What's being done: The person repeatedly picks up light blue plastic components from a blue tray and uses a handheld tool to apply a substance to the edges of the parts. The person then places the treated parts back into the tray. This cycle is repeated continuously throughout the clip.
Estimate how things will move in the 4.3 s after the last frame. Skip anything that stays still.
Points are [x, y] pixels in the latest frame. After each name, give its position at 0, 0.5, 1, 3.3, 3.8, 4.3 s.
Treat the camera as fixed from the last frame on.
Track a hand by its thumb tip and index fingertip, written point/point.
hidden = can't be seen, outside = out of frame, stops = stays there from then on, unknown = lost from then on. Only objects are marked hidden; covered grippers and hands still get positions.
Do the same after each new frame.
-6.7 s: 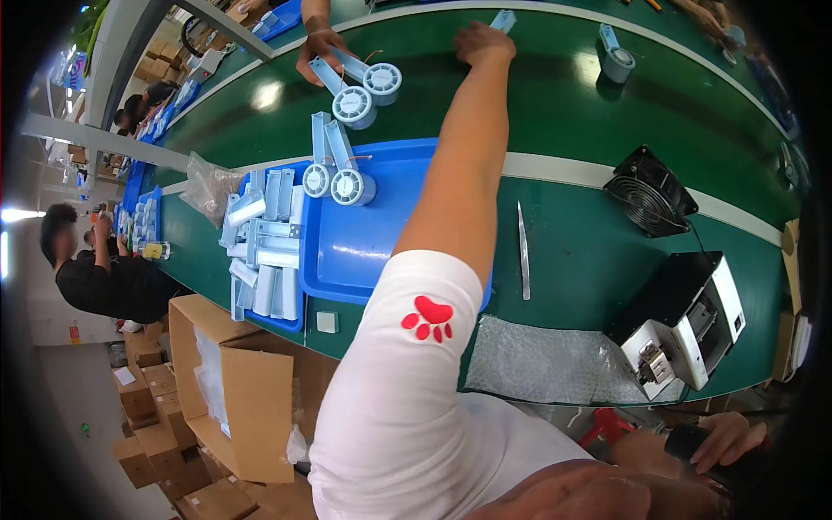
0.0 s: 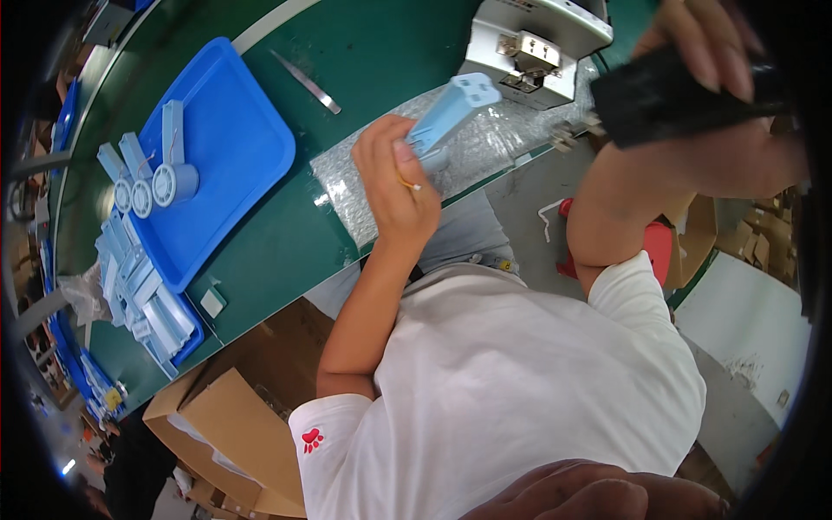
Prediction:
black electric screwdriver: hidden hidden [641, 66] [675, 106] outside hidden
light blue plastic fan housing: [439, 121] [454, 135] [466, 137] hidden hidden hidden
light blue plastic fan housing: [174, 165] [174, 165] [174, 165] [167, 135] [414, 98] [436, 107]
left hand: [399, 144]/[409, 124] [413, 149]/[421, 132] [420, 146]/[429, 131] [196, 150]/[180, 154] [379, 123]/[384, 115] [405, 136]/[412, 117]

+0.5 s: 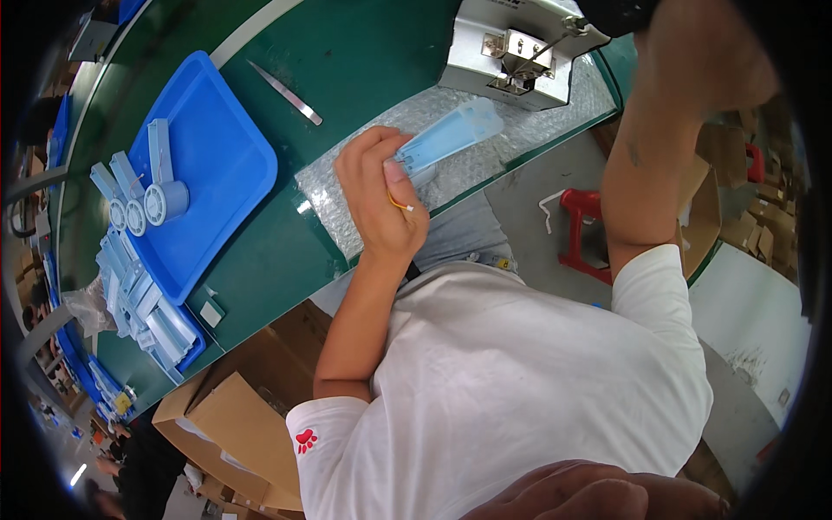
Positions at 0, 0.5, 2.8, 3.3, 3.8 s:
black electric screwdriver: hidden [643, 69] [680, 110] outside hidden
light blue plastic fan housing: [164, 185] [164, 185] [153, 154] [391, 107] [418, 115]
left hand: [396, 158]/[405, 138] [403, 155]/[413, 138] [186, 163]/[170, 167] [361, 133]/[366, 123] [387, 145]/[394, 124]

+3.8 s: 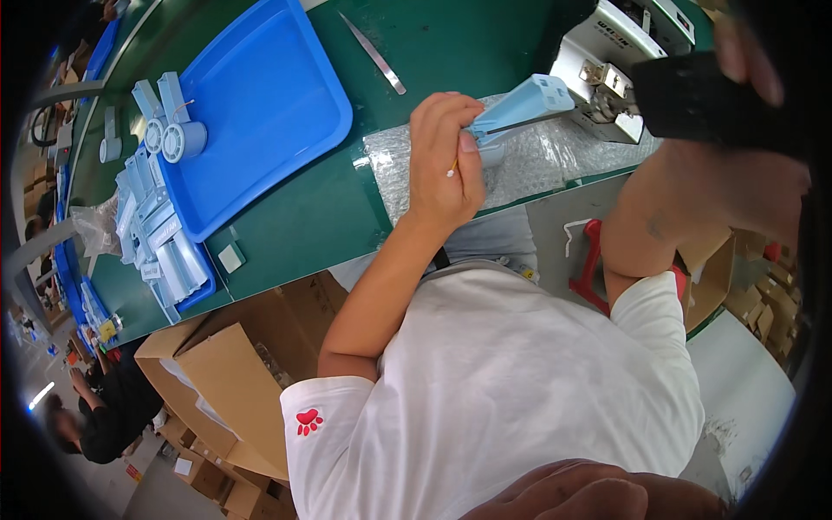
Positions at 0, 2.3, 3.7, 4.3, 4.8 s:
black electric screwdriver: hidden [691, 106] [724, 94] [702, 103] [684, 110]
light blue plastic fan housing: [510, 114] [527, 135] [511, 123] [526, 128] [530, 136]

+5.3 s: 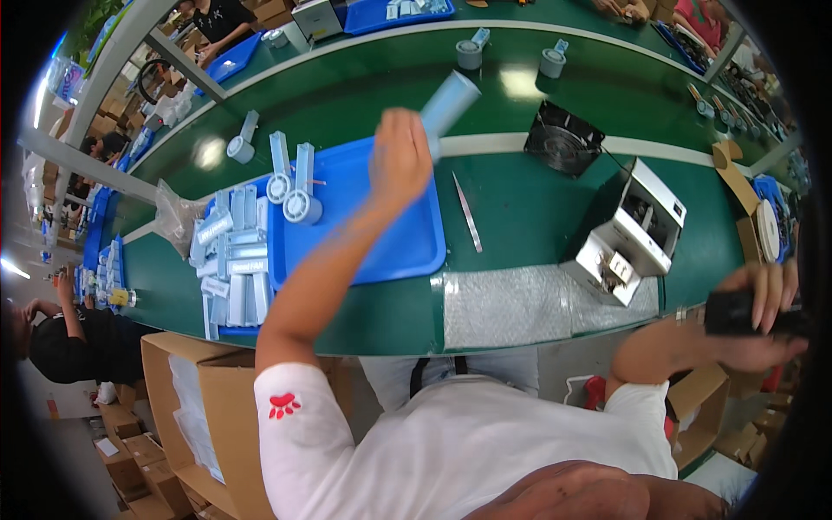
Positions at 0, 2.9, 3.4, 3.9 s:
black electric screwdriver: [747, 315] hidden hidden [680, 286]
light blue plastic fan housing: [302, 192] [546, 295] [537, 287] [542, 294]
left hand: [417, 124]/[417, 121] [508, 294]/[520, 285] stops

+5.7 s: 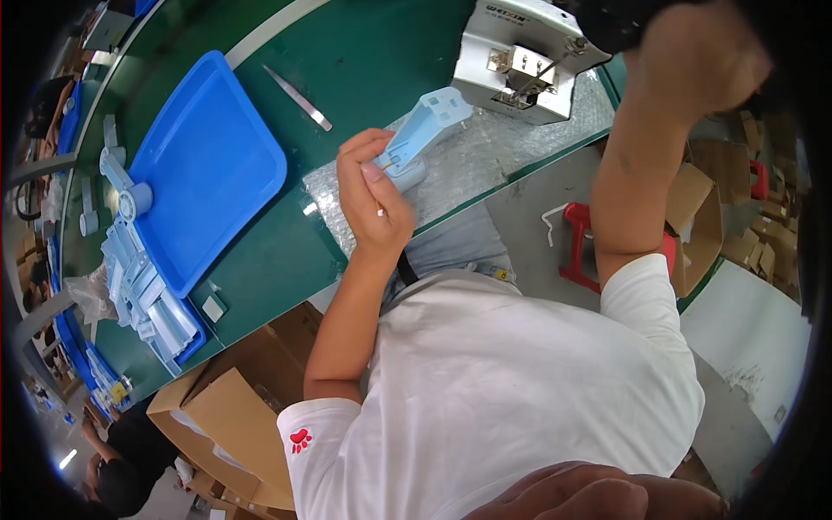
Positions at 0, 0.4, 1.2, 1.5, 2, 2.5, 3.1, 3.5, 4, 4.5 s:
black electric screwdriver: hidden [632, 60] [595, 63] [581, 48] [719, 92] [688, 95] [678, 13] [629, 21] [572, 19] [644, 14]
light blue plastic fan housing: [416, 136] [433, 134] [451, 136] [443, 131] outside [170, 15] stops
light blue plastic fan housing: [129, 191] [129, 191] [129, 191] [129, 191] [129, 191] [129, 191] [218, 139] [412, 124] [434, 134] [430, 147]
left hand: [371, 162]/[387, 143] [383, 158]/[395, 140] [394, 158]/[400, 144] [386, 151]/[400, 136] [163, 19]/[154, 27] [129, 129]/[96, 143] [225, 156]/[221, 147] [374, 149]/[381, 127] [390, 154]/[408, 138] [393, 163]/[406, 143]

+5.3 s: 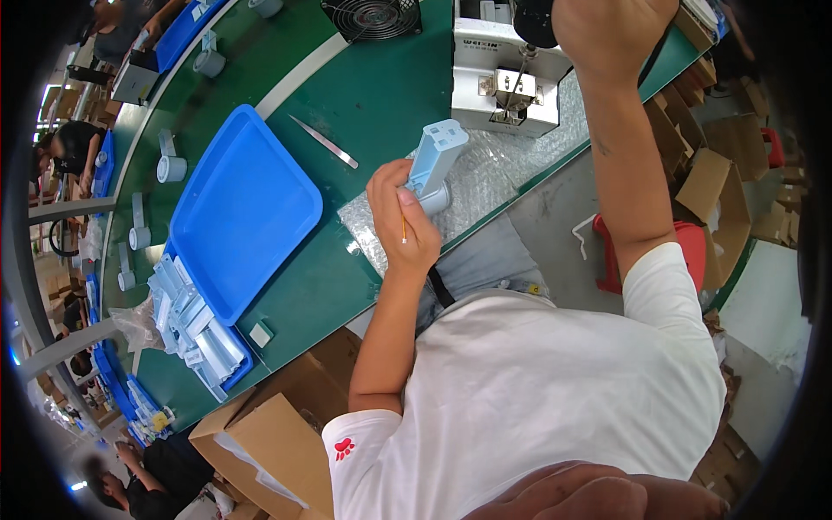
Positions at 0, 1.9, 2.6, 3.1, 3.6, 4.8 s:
black electric screwdriver: [537, 21] hidden [590, 71] [588, 86] [597, 93] [583, 74]
light blue plastic fan housing: [433, 166] [442, 167] [453, 169] stops
left hand: [404, 188]/[413, 169] [414, 187]/[422, 170] [422, 186]/[432, 170] [430, 192]/[435, 172] [426, 190]/[434, 173] [430, 185]/[436, 168]

